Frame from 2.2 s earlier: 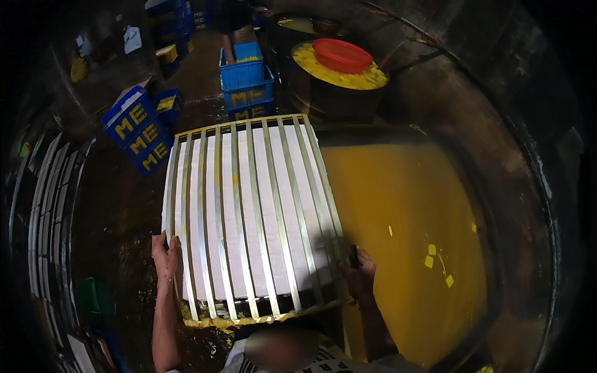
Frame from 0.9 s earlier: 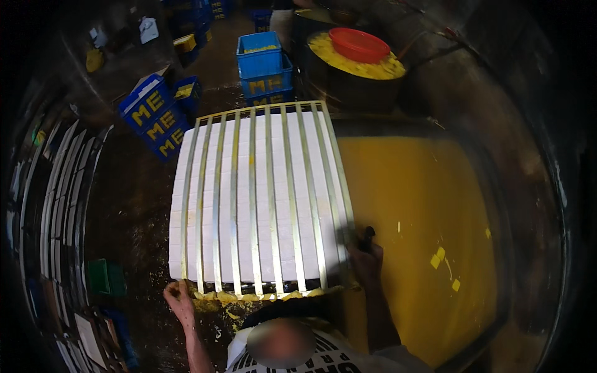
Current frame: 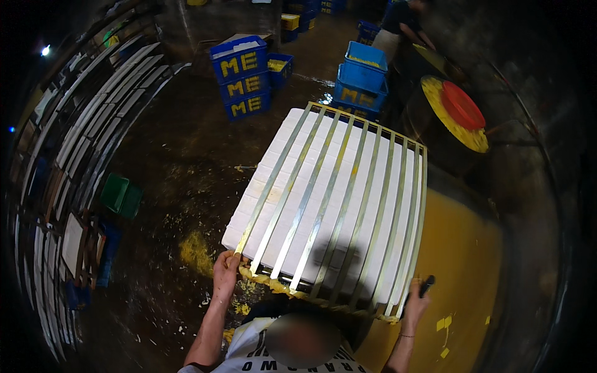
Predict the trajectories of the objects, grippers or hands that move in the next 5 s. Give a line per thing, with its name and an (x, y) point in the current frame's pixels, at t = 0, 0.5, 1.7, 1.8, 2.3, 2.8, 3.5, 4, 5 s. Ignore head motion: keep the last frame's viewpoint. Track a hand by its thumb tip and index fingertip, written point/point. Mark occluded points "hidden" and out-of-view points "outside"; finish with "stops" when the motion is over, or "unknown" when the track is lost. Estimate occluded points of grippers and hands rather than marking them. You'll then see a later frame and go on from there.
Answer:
black-handled knife: (425, 286) (441, 178) (415, 155) (404, 206) (406, 134) (390, 235) (364, 257) (352, 200) (316, 225)
left hand: (239, 255)/(238, 254) (340, 216)/(334, 189) (350, 222)/(352, 188) (343, 219)/(344, 185) (355, 223)/(357, 189) (348, 219)/(346, 186) (347, 203)/(348, 179) (282, 164)/(283, 148) (290, 167)/(290, 151)
right hand: (415, 283)/(417, 282) (441, 173)/(438, 170) (409, 154)/(413, 154) (394, 204)/(397, 209) (397, 129)/(402, 130) (382, 236)/(382, 238) (351, 258)/(354, 257) (341, 200)/(343, 204) (305, 221)/(311, 222)

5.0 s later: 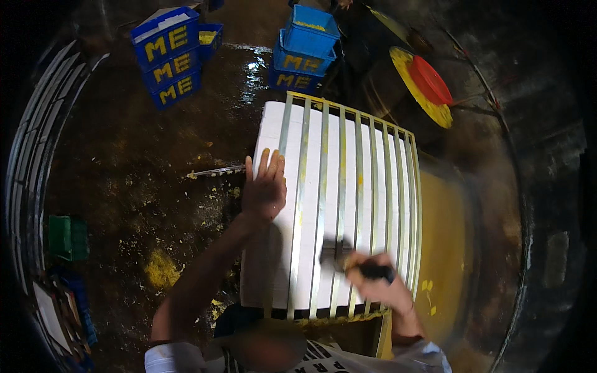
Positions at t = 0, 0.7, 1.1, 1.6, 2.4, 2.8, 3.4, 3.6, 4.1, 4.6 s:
slatted metal cutting guide: (356, 205) (356, 205) (356, 205) (356, 205) (356, 205) (354, 225) (347, 220) (347, 223) (309, 342) (259, 326)
black-handled knife: (359, 268) (336, 298) (327, 120) (319, 207) (277, 326) (280, 333) hidden hidden hidden hidden
left hand: (283, 181)/(279, 159) (289, 182)/(286, 158) (292, 185)/(289, 161) (279, 181)/(277, 157) (252, 305)/(223, 257) (284, 274)/(290, 240) (319, 111)/(319, 87) (324, 107)/(317, 102) (257, 343)/(280, 338) (204, 307)/(220, 300)
right hand: (346, 266)/(349, 263) (323, 300)/(325, 295) (310, 124)/(318, 122) (305, 207)/(310, 207) (269, 326)/(278, 323) (275, 324)/(278, 322) (294, 324)/(291, 315) (308, 319)/(307, 314) (272, 351)/(277, 350) (256, 324)/(260, 324)

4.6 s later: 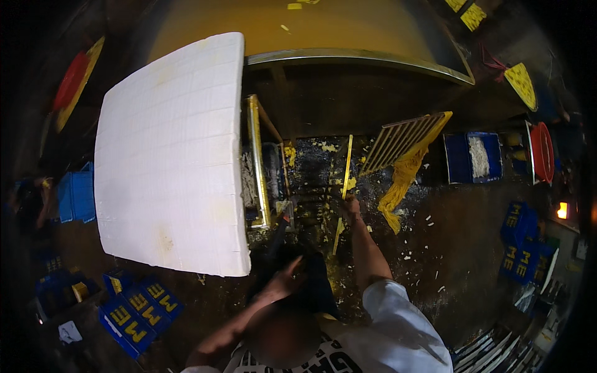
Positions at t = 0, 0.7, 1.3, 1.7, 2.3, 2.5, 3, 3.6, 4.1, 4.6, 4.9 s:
slatted metal cutting guide: (343, 196) hidden hidden hidden (306, 189) stops
white tofu slab: (166, 159) (166, 159) (161, 162) (158, 129) (190, 57) (204, 50) (241, 28) hidden hidden hidden hidden
dark stained wooden board: hidden hidden hidden hidden (176, 97) (187, 77) (214, 36) (184, 22) (157, 30) outside hidden
small square tofu piece: hidden (242, 258) (246, 227) (235, 184) (252, 33) (259, 20) outside hidden hidden hidden hidden
left hand: (305, 278)/(300, 256) (169, 260)/(167, 253) (114, 235)/(119, 226) (98, 213)/(103, 202) (115, 113)/(124, 104) (120, 100)/(136, 104) (134, 169)/(130, 176) (136, 180)/(130, 180) (134, 173)/(131, 179) (134, 164)/(128, 168) (134, 154)/(130, 158)
right hand: (341, 200)/(342, 194) (241, 267)/(256, 258) (262, 245)/(256, 233) (266, 211)/(261, 195) (272, 52)/(274, 46) (273, 39)/(274, 33) outside (175, 45)/(176, 27) (152, 31)/(146, 19) unknown

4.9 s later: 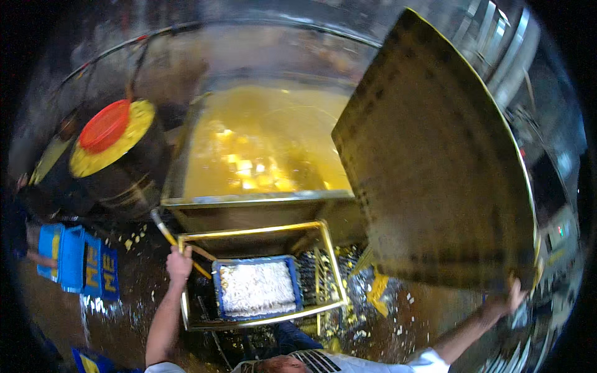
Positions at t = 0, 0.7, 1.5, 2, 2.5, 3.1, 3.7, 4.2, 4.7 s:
dark stained wooden board: (443, 168) outside (499, 356) (514, 340) (529, 322) (529, 310) (537, 309) (533, 321) (529, 328)
left hand: (185, 250)/(174, 252) (379, 344)/(376, 337) (476, 338)/(471, 337) (515, 342)/(510, 347) (528, 326)/(527, 328) (542, 300)/(541, 300) (541, 290)/(539, 291) (533, 304)/(532, 303) (532, 312)/(532, 310)
right hand: (507, 278)/(528, 257) outside (497, 366)/(500, 363) (516, 343)/(518, 341) (530, 326)/(531, 325) (513, 337)/(510, 337) (528, 325)/(525, 327) (530, 330)/(527, 332) (534, 327)/(532, 329)

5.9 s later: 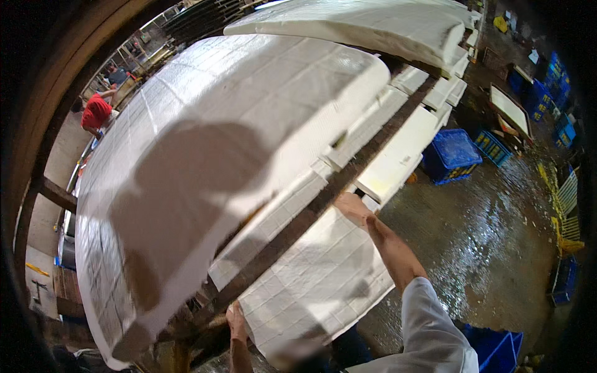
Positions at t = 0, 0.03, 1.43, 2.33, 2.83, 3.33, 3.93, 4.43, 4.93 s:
white tofu slab on a board: (312, 280) (299, 289) (546, 189) (548, 143) (550, 136) (552, 140) (556, 156) (558, 169) (559, 165)
left hand: (233, 300)/(238, 300) (229, 308)/(232, 308) (516, 130)/(513, 134) (549, 113)/(546, 116) (549, 111)/(547, 113) (549, 117)/(548, 119) (558, 140)/(556, 142) (560, 153)/(559, 156) (559, 149)/(559, 147)
right hand: (327, 200)/(335, 197) (327, 208)/(331, 201) (568, 230)/(566, 225) (571, 173)/(571, 173) (566, 160)/(567, 161) (564, 154)/(563, 154) (566, 165)/(565, 165) (566, 174)/(565, 175) (563, 175)/(562, 177)

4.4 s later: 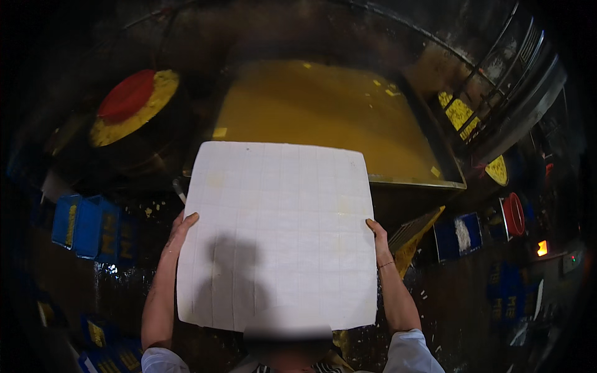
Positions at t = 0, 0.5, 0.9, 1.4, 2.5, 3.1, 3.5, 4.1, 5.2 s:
white tofu slab on a board: (280, 228) (277, 235) (277, 244) (276, 233) stops
yellow-handled trimming knife: hidden (371, 245) (359, 315) (232, 337) (321, 325) (360, 326) (373, 309) (364, 183) (366, 233)
handful of tofu trimmings: hidden hidden hidden hidden (284, 322) (331, 309) hidden hidden hidden
left hand: (194, 215)/(197, 206) (198, 253)/(175, 240) (219, 305)/(192, 300) (187, 314)/(177, 305) (286, 317)/(280, 317) (317, 312)/(326, 305) (237, 311)/(236, 312) (351, 217)/(347, 198) (362, 209)/(354, 203)
right hand: (370, 221)/(360, 218) (371, 239)/(366, 240) (355, 301)/(352, 299) (241, 344)/(239, 334) (331, 328)/(328, 323) (365, 331)/(364, 326) (382, 319)/(377, 313) (366, 192)/(366, 185) (364, 247)/(372, 231)

